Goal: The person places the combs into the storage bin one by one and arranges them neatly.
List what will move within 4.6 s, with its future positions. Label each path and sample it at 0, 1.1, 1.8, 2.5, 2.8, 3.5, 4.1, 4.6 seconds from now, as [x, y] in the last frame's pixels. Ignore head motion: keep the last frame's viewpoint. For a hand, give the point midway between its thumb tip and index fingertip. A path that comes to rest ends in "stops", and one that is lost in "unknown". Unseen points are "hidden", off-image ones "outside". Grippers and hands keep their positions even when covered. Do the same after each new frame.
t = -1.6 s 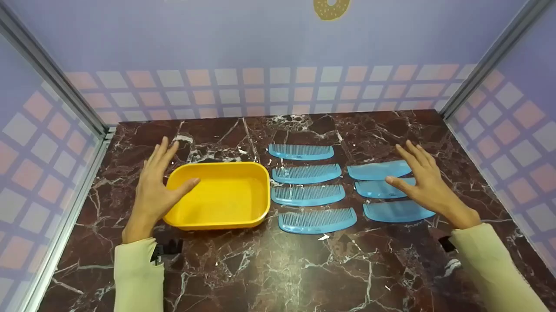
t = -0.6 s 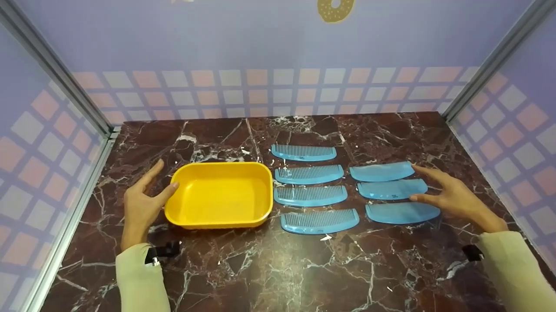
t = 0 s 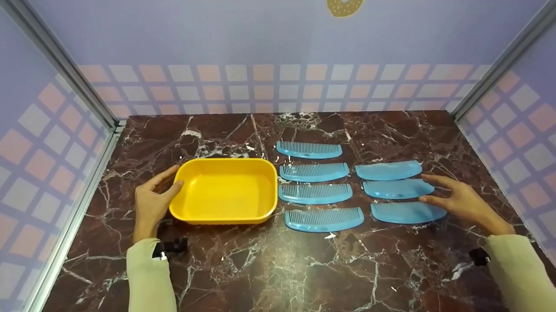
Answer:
blue plastic comb: [408, 213] [408, 213] [407, 212] [404, 210] [403, 209] [390, 187] [344, 178] [308, 184]
right hand: [418, 184] [420, 208] [418, 211] [417, 212] [418, 212] [403, 193] [358, 182] [323, 185]

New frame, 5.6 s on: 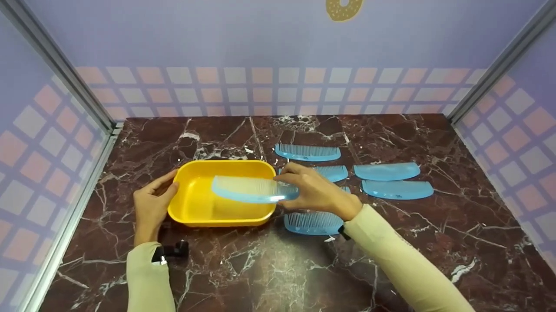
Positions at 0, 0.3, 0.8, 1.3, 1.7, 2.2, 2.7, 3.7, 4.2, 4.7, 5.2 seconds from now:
blue plastic comb: [255, 190] [243, 196] [228, 202] [226, 207] stops
right hand: [274, 189] [262, 194] [246, 199] [242, 203] [240, 206] [237, 208] [239, 209] [241, 191] [263, 182] [292, 177] [336, 170]

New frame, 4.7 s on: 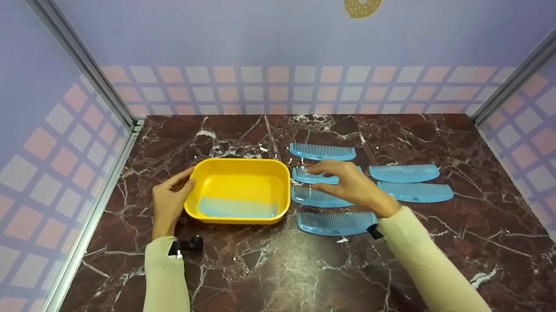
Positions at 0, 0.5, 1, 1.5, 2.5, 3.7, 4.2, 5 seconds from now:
blue plastic comb: [415, 192] [415, 192] [415, 192] [415, 192] [416, 192] [416, 192] [414, 192] [386, 176]
right hand: [306, 177] [351, 171] [386, 172] [415, 174] [428, 189] [427, 195] [424, 196] [397, 181]

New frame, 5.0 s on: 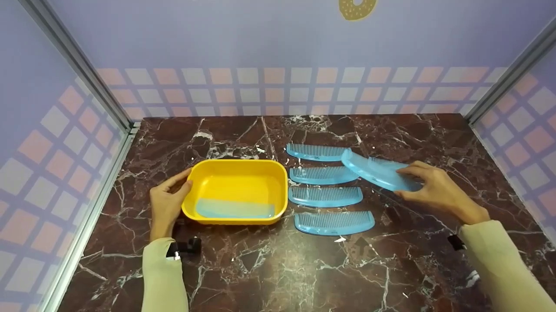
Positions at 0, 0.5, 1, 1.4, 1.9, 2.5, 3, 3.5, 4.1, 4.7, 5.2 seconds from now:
blue plastic comb: [381, 173] [347, 169] [310, 178] [285, 183] [260, 186] [238, 193] [236, 202] [233, 206] stops
right hand: [393, 180] [360, 176] [324, 182] [301, 186] [278, 188] [255, 194] [251, 199] [248, 202] [248, 205] stops

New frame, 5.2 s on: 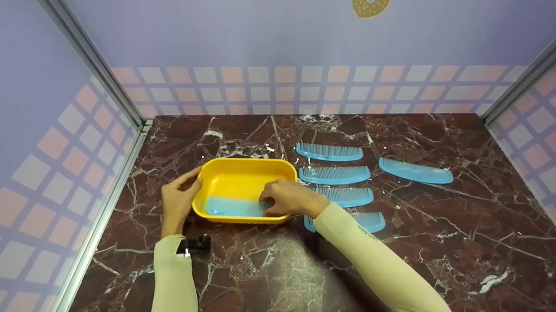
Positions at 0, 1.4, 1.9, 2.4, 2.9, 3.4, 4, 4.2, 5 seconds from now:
right hand: [258, 206] [301, 171] [342, 161] [381, 158] [409, 164] [421, 171] [421, 175] stops

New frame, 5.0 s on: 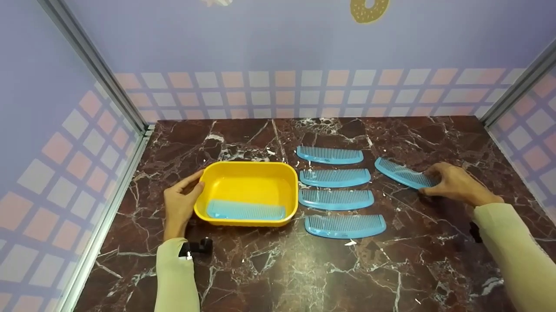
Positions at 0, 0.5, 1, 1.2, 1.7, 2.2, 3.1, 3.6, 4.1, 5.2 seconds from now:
blue plastic comb: [408, 175] [394, 166] [370, 161] [360, 161] [323, 165] [285, 174] [249, 196] [246, 203] [245, 205] [243, 207]
right hand: [419, 179] [403, 171] [380, 166] [370, 165] [335, 168] [300, 175] [265, 194] [261, 200] [260, 202] [257, 206]

